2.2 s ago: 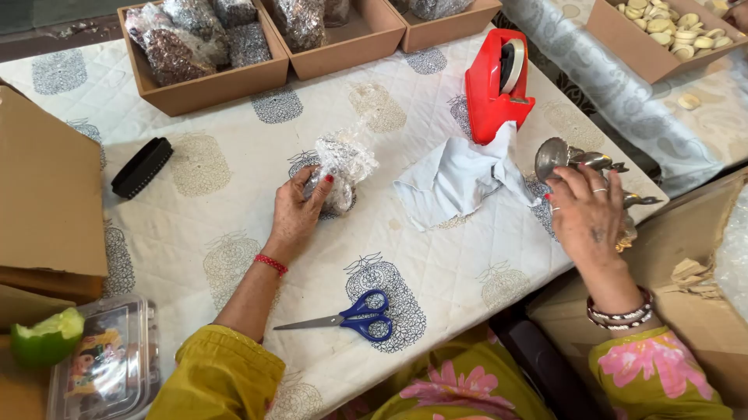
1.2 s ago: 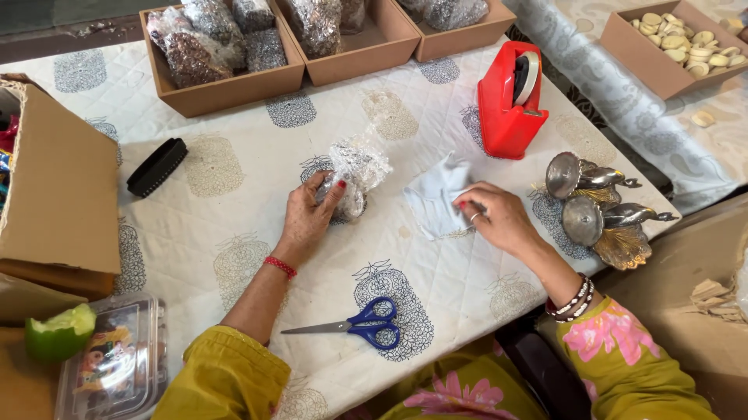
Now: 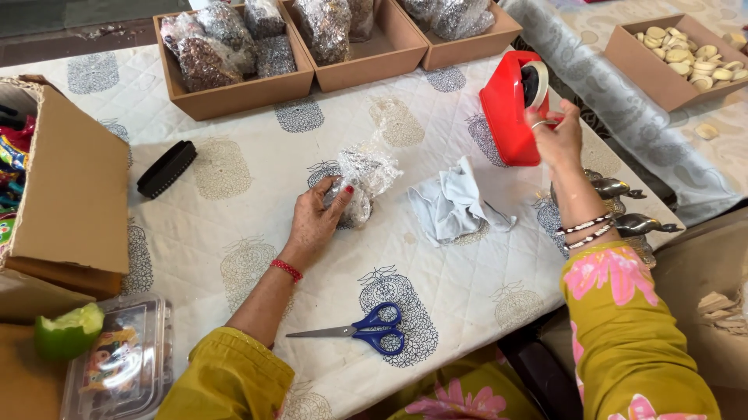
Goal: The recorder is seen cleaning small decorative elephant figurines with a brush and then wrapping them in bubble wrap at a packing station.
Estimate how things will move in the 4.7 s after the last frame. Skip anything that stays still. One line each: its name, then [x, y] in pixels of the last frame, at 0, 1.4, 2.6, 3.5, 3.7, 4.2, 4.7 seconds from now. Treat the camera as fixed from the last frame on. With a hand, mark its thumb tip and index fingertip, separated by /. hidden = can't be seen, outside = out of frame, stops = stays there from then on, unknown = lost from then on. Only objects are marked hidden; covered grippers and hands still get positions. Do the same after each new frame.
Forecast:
strip of clear tape: hidden [553, 115] [551, 135] [377, 206] [362, 205] [366, 194] [377, 188]
right hand: [528, 116]/[562, 99] [560, 110]/[558, 112] [550, 142]/[556, 141] [381, 204]/[385, 201] [364, 206]/[369, 203] [370, 195]/[377, 194] [387, 186]/[393, 185]

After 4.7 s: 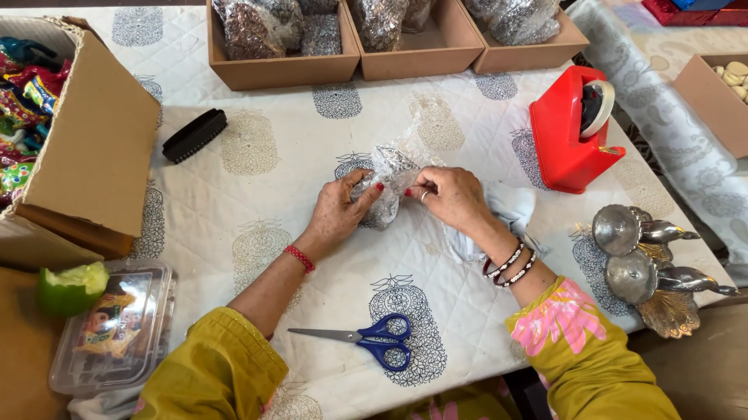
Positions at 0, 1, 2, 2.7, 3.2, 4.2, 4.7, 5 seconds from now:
bubble-wrapped figurine: [389, 186] [395, 183] [388, 186] [366, 167] [383, 176] [386, 182] stops
strip of clear tape: [402, 190] [409, 224] [387, 198] hidden hidden hidden hidden hidden
left hand: [381, 187]/[374, 179] [378, 188]/[369, 178] [379, 190]/[371, 179] [355, 171]/[358, 165] [373, 191]/[369, 179] [382, 201]/[381, 192] [390, 206]/[385, 170] [379, 194]/[380, 162]
right hand: [413, 191]/[419, 191] [412, 237]/[420, 236] [394, 198]/[412, 192] [407, 177]/[405, 178] [386, 201]/[394, 186] [392, 209]/[407, 174] [400, 197]/[408, 176] [409, 196]/[418, 167]

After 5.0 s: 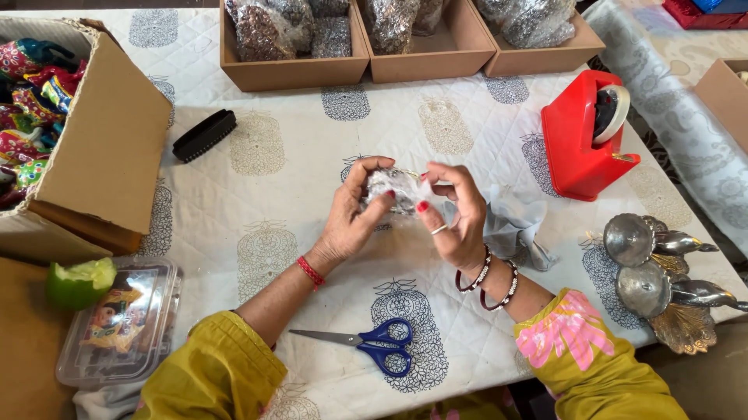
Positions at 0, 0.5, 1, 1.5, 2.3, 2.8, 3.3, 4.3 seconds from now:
left hand: [388, 199]/[390, 166] [374, 183]/[376, 167] [397, 201]/[394, 186] [399, 201]/[400, 187] [393, 206]/[391, 167] [385, 197]/[393, 176] [387, 194]/[397, 186] [394, 192]/[397, 174]
right hand: [418, 201]/[427, 172] [414, 196]/[417, 184] [409, 208]/[416, 202] [411, 207]/[413, 189] [409, 199]/[413, 184] [396, 223]/[404, 191] [405, 203]/[406, 193] [408, 206]/[415, 181]

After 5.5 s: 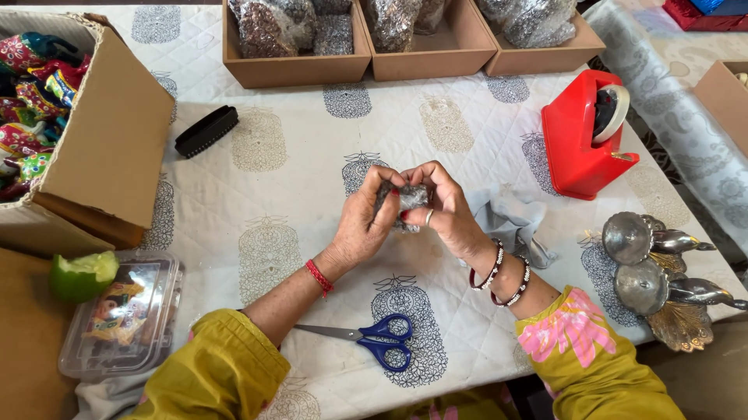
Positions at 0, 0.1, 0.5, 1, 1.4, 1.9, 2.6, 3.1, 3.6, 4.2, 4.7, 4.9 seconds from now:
bubble-wrapped figurine: [407, 203] [409, 203] [396, 198] [409, 196] [408, 191] [417, 192] [399, 194] [406, 196] [403, 196] [397, 196] [391, 191] [395, 195]
left hand: [392, 194]/[397, 182] [394, 196]/[397, 183] [388, 191]/[380, 164] [399, 193]/[391, 172] [402, 214]/[401, 169] [405, 194]/[397, 185] [389, 196]/[388, 188] [402, 191]/[396, 190] [398, 200]/[396, 191] [391, 200]/[394, 191] [391, 189]/[391, 176] [407, 213]/[400, 184]
right hand: [409, 217]/[413, 183] [411, 214]/[416, 185] [401, 214]/[399, 179] [408, 198]/[416, 184] [411, 195]/[412, 166] [417, 187]/[424, 173] [413, 188]/[419, 181] [416, 189]/[422, 184] [416, 192]/[421, 184] [409, 195]/[424, 179] [403, 199]/[404, 181] [415, 198]/[415, 186]

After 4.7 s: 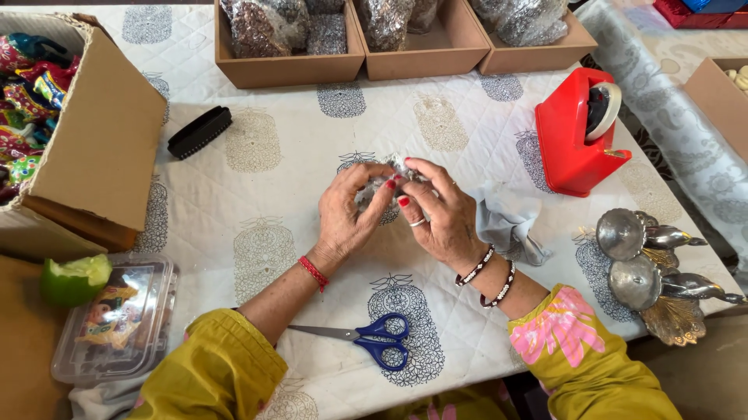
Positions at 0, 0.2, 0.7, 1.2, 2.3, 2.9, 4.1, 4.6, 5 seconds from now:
bubble-wrapped figurine: [388, 188] [392, 192] [397, 201] [381, 189] stops
strip of clear tape: hidden hidden hidden hidden [600, 135] [596, 152] [595, 160] stops
left hand: [389, 186]/[388, 173] [405, 210]/[397, 181] [397, 216]/[398, 196] [373, 199]/[377, 182] [374, 198]/[378, 182] [374, 199]/[377, 184] [374, 198]/[377, 182] [377, 200]/[379, 181] [380, 202]/[382, 184]
right hand: [401, 196]/[401, 178] [413, 194]/[412, 183] [470, 160]/[469, 151] [586, 133]/[592, 131] [603, 138]/[603, 140] [598, 159]/[597, 164] [596, 163]/[593, 169] [598, 164]/[596, 168] [605, 171]/[599, 174]

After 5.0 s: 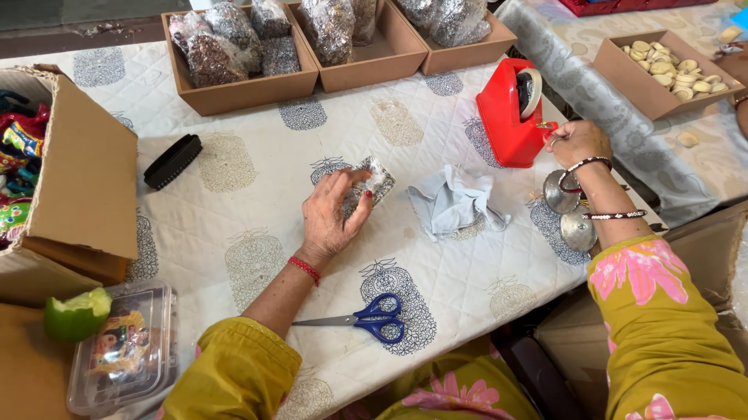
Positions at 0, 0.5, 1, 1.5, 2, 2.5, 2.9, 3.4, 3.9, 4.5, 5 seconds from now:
bubble-wrapped figurine: [368, 186] [368, 185] [365, 186] [367, 186] [369, 187] [364, 184] [360, 175] [361, 175] [362, 174] [359, 171] [333, 179]
strip of clear tape: [547, 134] [496, 143] [377, 174] [373, 175] [373, 174] [365, 173] hidden hidden hidden hidden hidden
left hand: [367, 195]/[366, 179] [367, 195]/[367, 178] [368, 197]/[366, 177] [369, 197]/[365, 175] [374, 199]/[372, 167] [366, 194]/[366, 167] [356, 186]/[356, 160] [355, 187]/[358, 162] [351, 185]/[355, 161] [346, 179]/[348, 158] [323, 157]/[302, 158]
right hand: [554, 141]/[550, 145] [504, 140]/[501, 139] [385, 180]/[388, 185] [379, 178]/[387, 187] [378, 182]/[389, 187] [374, 181]/[400, 178] [364, 172]/[382, 172] [365, 170]/[375, 175] [374, 160]/[374, 173] [379, 153]/[375, 168] [361, 168]/[365, 180]

